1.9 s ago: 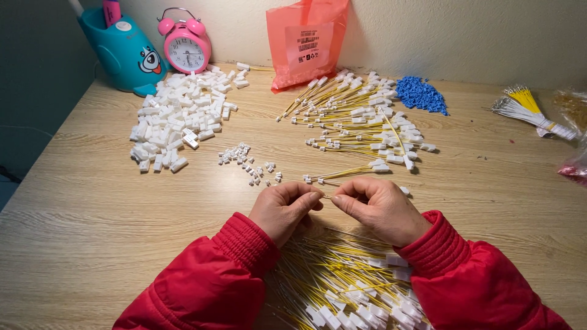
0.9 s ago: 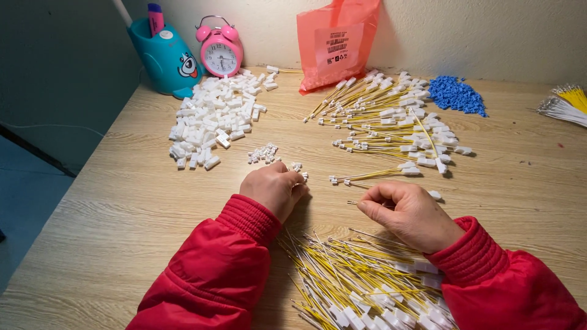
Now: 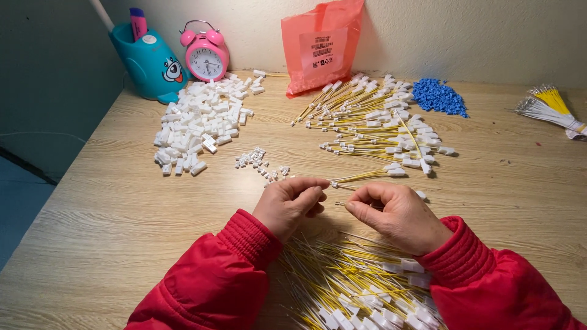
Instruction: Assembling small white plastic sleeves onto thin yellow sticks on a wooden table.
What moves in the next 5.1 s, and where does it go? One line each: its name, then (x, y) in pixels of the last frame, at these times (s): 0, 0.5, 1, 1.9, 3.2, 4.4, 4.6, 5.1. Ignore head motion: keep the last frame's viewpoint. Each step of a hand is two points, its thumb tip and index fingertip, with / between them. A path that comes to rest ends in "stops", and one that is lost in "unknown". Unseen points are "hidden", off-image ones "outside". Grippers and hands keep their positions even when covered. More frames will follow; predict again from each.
yellow and white wire pair with white plug: (367, 204) (373, 201) (379, 202) (377, 203) (370, 202) (377, 197) stops
yellow and white wire pair with white plug: hidden hidden hidden hidden hidden (379, 256) (391, 241) (383, 220)
small white connector sleeve: (323, 192) (334, 196) (336, 199) (339, 202) (339, 200) (339, 184) stops
left hand: (321, 191)/(327, 183) (330, 195)/(334, 191) (332, 198)/(337, 193) (335, 202)/(337, 196) (338, 200)/(335, 183) (336, 204)/(339, 191) (330, 190)/(333, 184) (364, 208)/(356, 185)
right hand: (352, 207)/(348, 209) (354, 205)/(351, 205) (353, 204)/(353, 207) (349, 200)/(351, 206) (346, 201)/(346, 205) (410, 269)/(413, 264) (430, 252)/(430, 241) (412, 229)/(410, 208)

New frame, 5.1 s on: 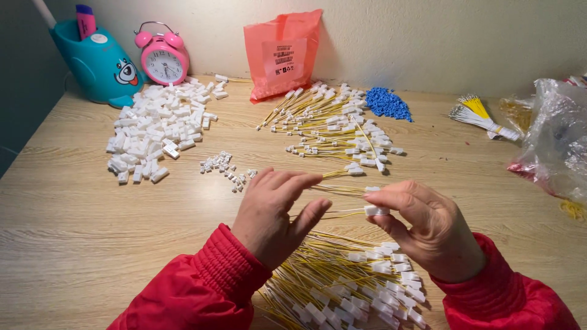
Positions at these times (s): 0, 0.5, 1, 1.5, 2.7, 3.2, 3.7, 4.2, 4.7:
yellow and white wire pair with white plug: (347, 212) (346, 207) (332, 210) (299, 204) (306, 207) (324, 201) stops
left hand: (329, 202)/(322, 182) (312, 218)/(309, 226) (296, 209)/(295, 208) (292, 203)/(291, 204) (296, 206)/(295, 204) stops
right hand: (372, 218)/(369, 199) (378, 213)/(378, 194) (359, 214)/(358, 204) (298, 205)/(287, 203) (310, 206)/(305, 213) (310, 203)/(305, 205) stops

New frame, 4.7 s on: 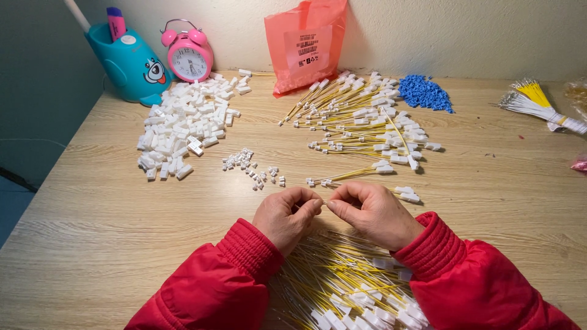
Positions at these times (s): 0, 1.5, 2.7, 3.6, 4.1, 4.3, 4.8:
yellow and white wire pair with white plug: (349, 204) (351, 205) (356, 209) (352, 209) (347, 184) (357, 167) (370, 171)
small white connector sleeve: hidden hidden (322, 208) (325, 207) (312, 181) hidden hidden
yellow and white wire pair with connectors at both ends: hidden hidden hidden hidden (350, 185) (353, 163) (371, 167)
left hand: (319, 203)/(320, 206) (293, 196)/(287, 199) (323, 213)/(315, 200) (325, 210)/(318, 198) (311, 192)/(306, 180) (317, 197)/(314, 186) (316, 201)/(319, 193)
right hand: (333, 207)/(329, 206) (335, 208)/(331, 210) (339, 212)/(336, 212) (333, 206)/(334, 210) (361, 192)/(360, 189) (366, 178)/(363, 168) (418, 251)/(412, 248)

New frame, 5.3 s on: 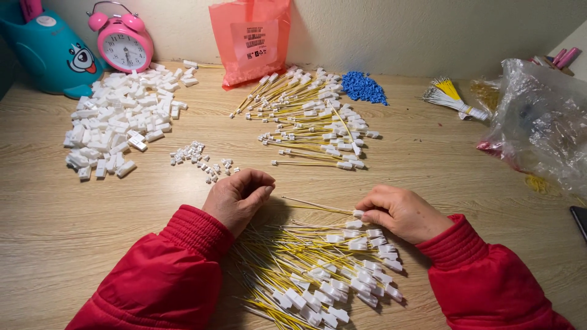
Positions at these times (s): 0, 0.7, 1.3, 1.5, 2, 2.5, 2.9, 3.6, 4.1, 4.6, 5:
yellow and white wire pair with white plug: (323, 207) (319, 187) (311, 183) (309, 183) (277, 188) (299, 180) (299, 182) (298, 178) (298, 178) (298, 182) (305, 180)
left hand: (270, 189)/(273, 181) (292, 187)/(287, 160) (270, 193)/(275, 189) (270, 187)/(270, 176) (276, 191)/(270, 173) (269, 182)/(269, 175) (270, 183)/(270, 184) (268, 180)/(271, 186) (265, 177)/(271, 181) (270, 182)/(271, 182) (221, 158)/(224, 154)
right hand: (361, 216)/(358, 213) (347, 189)/(343, 184) (353, 176)/(345, 176) (350, 180)/(344, 182) (277, 188)/(273, 189) (286, 184)/(283, 186) (285, 187)/(280, 186) (280, 180)/(277, 182) (282, 178)/(279, 183) (282, 182)/(281, 187) (289, 182)/(288, 187)

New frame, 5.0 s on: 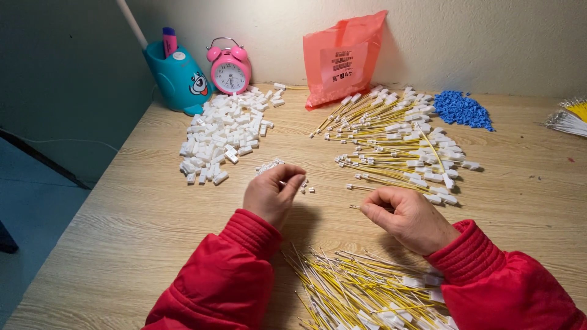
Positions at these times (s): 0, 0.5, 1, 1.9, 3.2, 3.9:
small white connector sleeve: hidden hidden (349, 207) (353, 217) (354, 217) (353, 209)
left hand: (300, 177)/(303, 173) (312, 186)/(310, 192) (346, 207)/(350, 206) (348, 216)/(352, 217) (350, 217)/(354, 218) (349, 205)/(351, 206)
right hand: (365, 209)/(364, 214) (365, 211)/(362, 213) (368, 209)/(369, 213) (365, 214)/(372, 219) (366, 217)/(377, 225) (361, 208)/(365, 214)

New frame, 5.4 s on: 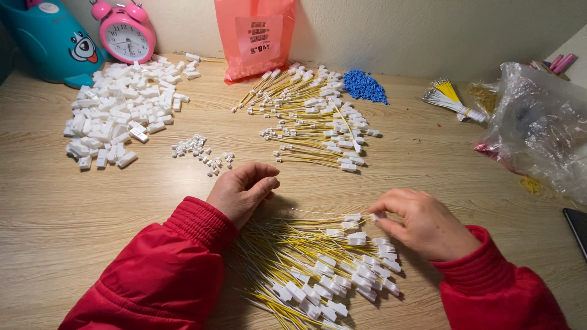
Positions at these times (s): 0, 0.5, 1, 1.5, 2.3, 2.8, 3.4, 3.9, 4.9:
yellow and white wire pair with white plug: (344, 216) (341, 169) (335, 172) (341, 185) (337, 184) (319, 178) (303, 173) (298, 172) (303, 174)
left hand: (276, 180)/(279, 173) (266, 154)/(267, 141) (315, 199)/(323, 200) (309, 219)/(312, 204) (298, 185)/(290, 159) (288, 190)/(294, 186) (273, 174)/(271, 162) (274, 174)/(269, 158) (278, 177)/(277, 174)
right hand: (380, 221)/(372, 217) (367, 171)/(365, 149) (372, 161)/(365, 130) (382, 178)/(379, 149) (375, 187)/(373, 160) (347, 176)/(342, 154) (333, 170)/(329, 162) (313, 167)/(305, 163) (291, 178)/(287, 179)

